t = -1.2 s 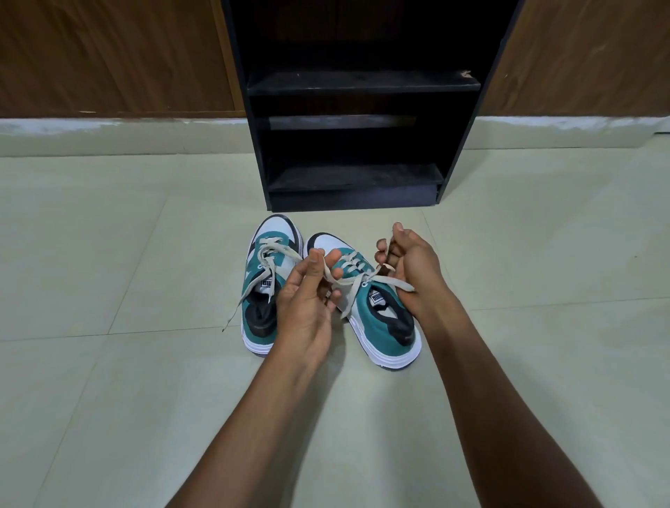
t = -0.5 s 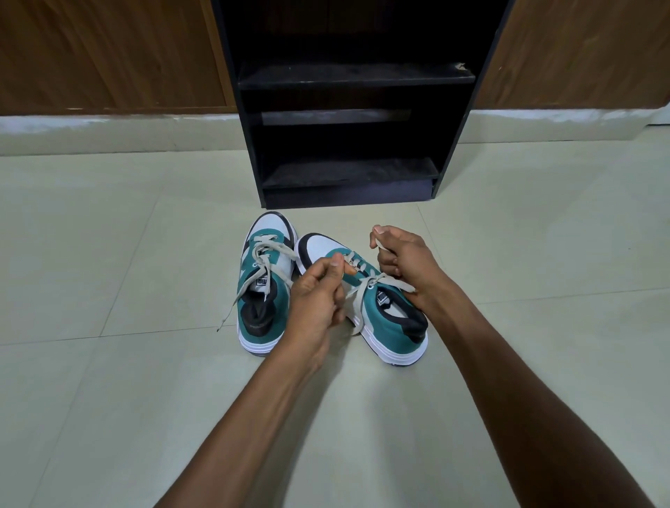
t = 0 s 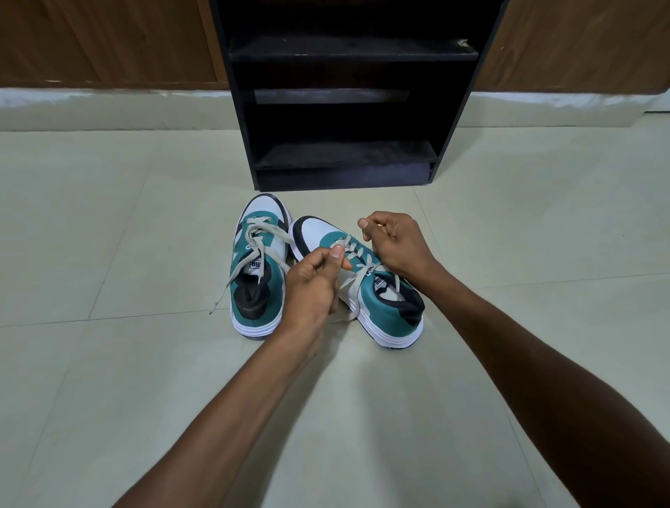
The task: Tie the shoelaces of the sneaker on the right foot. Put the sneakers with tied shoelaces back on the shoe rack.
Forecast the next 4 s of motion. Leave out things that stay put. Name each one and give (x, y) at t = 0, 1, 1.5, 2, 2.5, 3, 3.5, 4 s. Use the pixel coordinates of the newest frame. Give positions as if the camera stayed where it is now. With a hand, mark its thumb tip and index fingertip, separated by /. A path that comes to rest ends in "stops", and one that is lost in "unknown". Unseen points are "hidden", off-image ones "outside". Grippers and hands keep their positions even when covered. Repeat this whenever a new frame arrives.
teal and white sneaker: (261, 264) (261, 264) (257, 260) (259, 251) (249, 155) hidden outside outside
teal and white sneaker: (362, 283) (361, 282) (349, 278) (321, 253) (325, 199) outside outside outside
left hand: (340, 247)/(347, 268) (327, 264)/(330, 259) (276, 309)/(252, 281) (280, 305)/(270, 288) (276, 281)/(262, 264) unknown
right hand: (363, 219)/(366, 240) (374, 268)/(379, 263) (398, 325)/(393, 311) (304, 314)/(315, 282) (314, 289)/(324, 261) unknown

